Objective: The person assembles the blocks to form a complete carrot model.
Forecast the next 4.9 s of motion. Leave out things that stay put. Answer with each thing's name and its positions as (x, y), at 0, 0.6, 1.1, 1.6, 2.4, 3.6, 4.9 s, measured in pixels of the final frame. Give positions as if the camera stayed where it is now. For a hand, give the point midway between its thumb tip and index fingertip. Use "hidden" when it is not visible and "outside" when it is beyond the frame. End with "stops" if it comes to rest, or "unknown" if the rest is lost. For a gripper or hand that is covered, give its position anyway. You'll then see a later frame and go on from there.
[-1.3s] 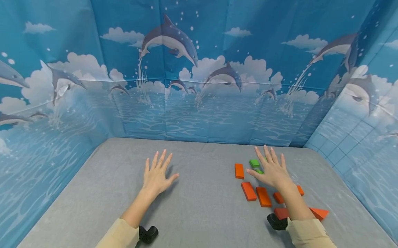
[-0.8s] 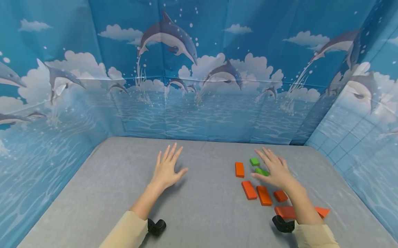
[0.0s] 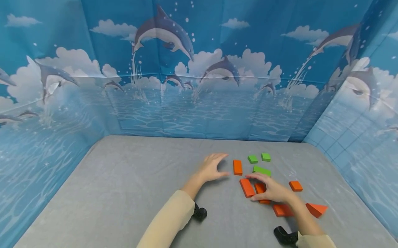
orange rectangular block: (238, 167) (238, 167) (235, 167) (208, 166) (197, 174) stops
red-orange rectangular block: (248, 187) (248, 187) (248, 187) (247, 187) (247, 187) (205, 173) (205, 173)
left hand: (235, 164) (244, 166) (241, 166) (214, 167) (202, 174) stops
right hand: (254, 187) (254, 187) (253, 186) (253, 187) (251, 186) (211, 174) (267, 190)

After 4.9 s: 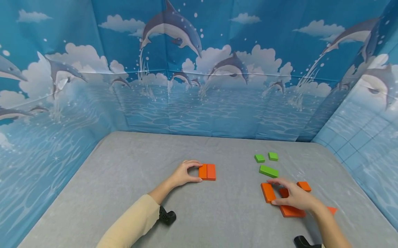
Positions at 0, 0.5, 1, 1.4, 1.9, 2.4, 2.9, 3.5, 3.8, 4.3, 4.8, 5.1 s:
orange rectangular block: (268, 192) (267, 192) (235, 170) (220, 172) stops
small orange square block: (284, 193) (284, 193) (284, 193) (284, 193) (284, 193) (284, 193) (284, 193) (284, 193) (286, 193) (278, 186) (228, 178) (212, 179)
right hand: (274, 190) (272, 189) (242, 170) (227, 171) (225, 172) (225, 172) (245, 166) (288, 186) (291, 192) (282, 187) (234, 180) (217, 180)

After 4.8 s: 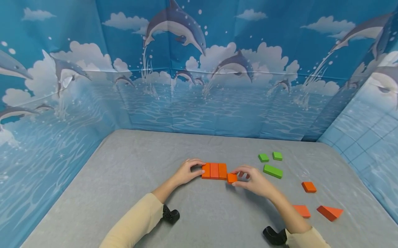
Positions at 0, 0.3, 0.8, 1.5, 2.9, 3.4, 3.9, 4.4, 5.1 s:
small orange square block: (232, 178) (215, 179) (211, 181) stops
small orange square block: (309, 187) (309, 187) (309, 187) (309, 187) (309, 187) (310, 187) (305, 181) (260, 172) (222, 181)
right hand: (238, 180) (221, 180) (217, 181) (216, 183) (308, 179) (317, 187) (312, 182) (267, 173) (229, 181)

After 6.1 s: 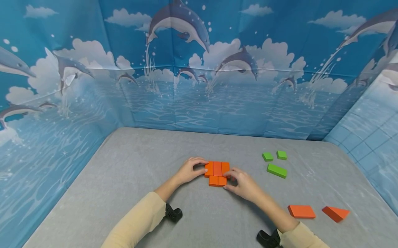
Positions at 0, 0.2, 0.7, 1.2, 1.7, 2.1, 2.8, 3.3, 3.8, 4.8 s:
red-orange rectangular block: (302, 211) (302, 211) (302, 211) (302, 211) (302, 211) (302, 212) (280, 201) (235, 192) (221, 193) (219, 192)
right hand: (229, 182) (229, 182) (231, 180) (276, 181) (306, 204) (310, 211) (290, 202) (245, 193) (230, 194) (228, 194)

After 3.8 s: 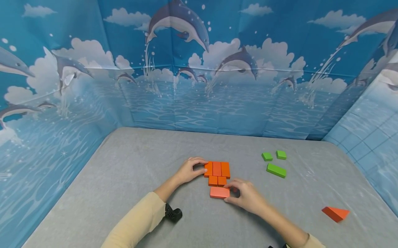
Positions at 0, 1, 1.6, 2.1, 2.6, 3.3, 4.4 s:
right hand: (230, 194) (227, 194) (227, 192) (227, 192) (252, 181) (326, 203) (342, 211)

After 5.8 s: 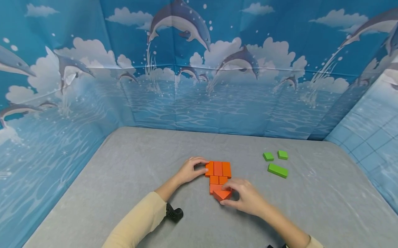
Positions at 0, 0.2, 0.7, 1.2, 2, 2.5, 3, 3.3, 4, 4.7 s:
long green rectangular block: (278, 171) (278, 171) (278, 171) (278, 171) (278, 171) (278, 171) (278, 171) (278, 171) (275, 168) (229, 153)
left hand: (215, 166) (215, 166) (215, 167) (215, 166) (216, 171) (217, 175) stops
right hand: (227, 197) (225, 199) (225, 199) (225, 198) (224, 198) (225, 198) (276, 163) (289, 169) (285, 170) (239, 154)

